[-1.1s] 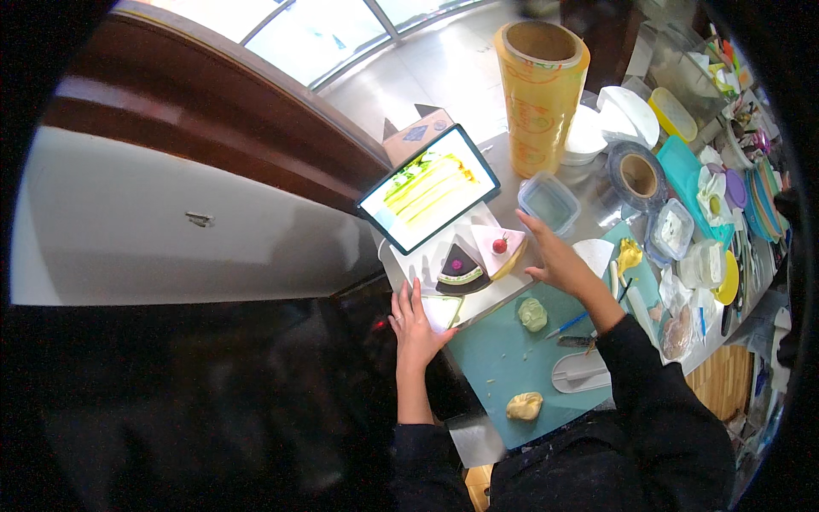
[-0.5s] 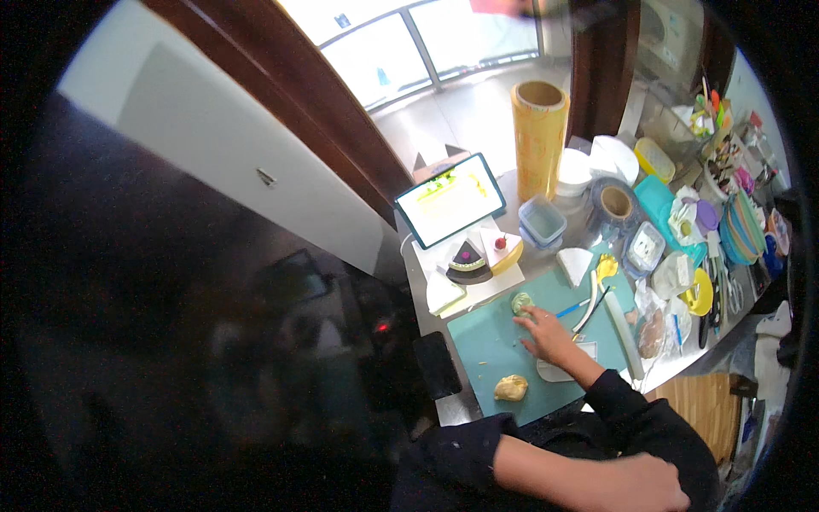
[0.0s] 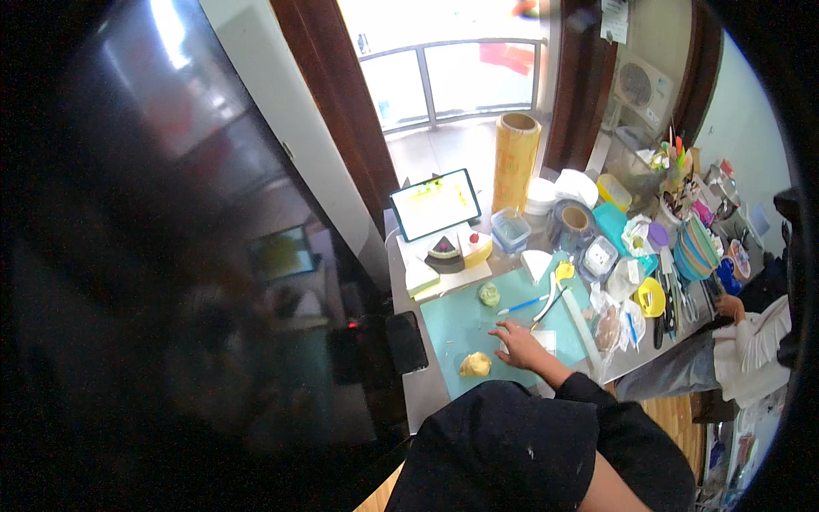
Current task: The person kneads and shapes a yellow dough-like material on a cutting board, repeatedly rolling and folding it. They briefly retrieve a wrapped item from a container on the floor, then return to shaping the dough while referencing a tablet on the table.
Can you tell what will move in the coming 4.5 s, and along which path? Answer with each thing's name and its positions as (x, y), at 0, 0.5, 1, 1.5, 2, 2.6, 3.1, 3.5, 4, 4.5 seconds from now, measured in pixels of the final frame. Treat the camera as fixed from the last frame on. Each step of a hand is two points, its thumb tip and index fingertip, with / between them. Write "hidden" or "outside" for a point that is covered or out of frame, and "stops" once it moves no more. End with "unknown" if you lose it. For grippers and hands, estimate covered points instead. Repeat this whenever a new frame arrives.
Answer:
yellow dough lump: (475, 366) (475, 366) (480, 300) (478, 268) (475, 330) (495, 330) (471, 345) (501, 346) (492, 362) (472, 366)
left hand: (715, 486)/(709, 480) (469, 391)/(450, 375) (467, 344)/(457, 331) (473, 383)/(471, 373) (472, 329)/(466, 326) (495, 333)/(491, 340) (471, 345)/(449, 344) (488, 345)/(456, 338) (460, 357)/(454, 346) (441, 362)/(442, 353)
right hand: (498, 356)/(491, 333) (509, 363)/(491, 336) (485, 315)/(474, 306) (483, 270)/(473, 272) (477, 317)/(470, 320) (481, 290)/(476, 307) (480, 313)/(468, 323) (498, 301)/(480, 315) (494, 317)/(482, 346) (566, 307)/(565, 304)

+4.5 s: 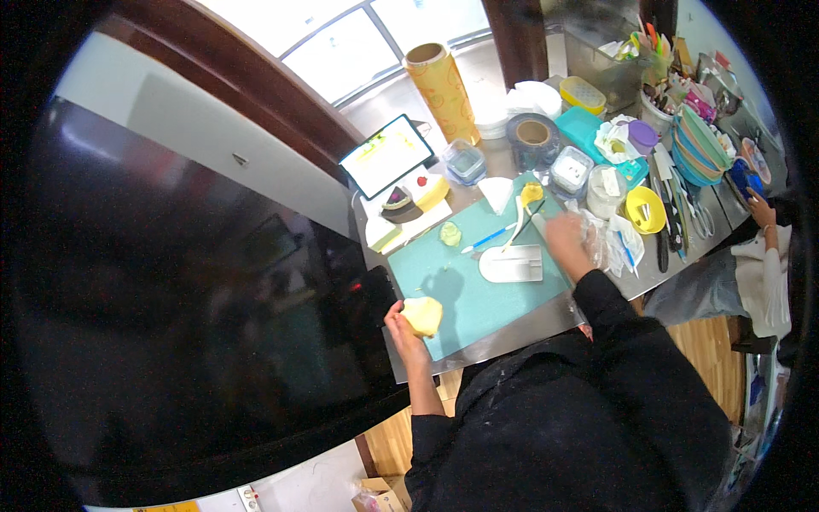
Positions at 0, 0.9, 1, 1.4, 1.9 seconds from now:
yellow dough lump: (421, 315) (429, 286) (427, 287) (436, 296) (427, 295)
small pinkish-brown dough piece: (536, 251) (441, 292) (438, 294) (435, 292) (432, 291)
left hand: (392, 314)/(401, 304) (438, 295)/(431, 283) (436, 296)/(426, 283) (444, 294)/(433, 286) (416, 299)/(421, 292)
right hand: (545, 232)/(545, 230) (448, 286)/(445, 270) (447, 285)/(444, 270) (419, 255)/(437, 273) (444, 305)/(429, 276)

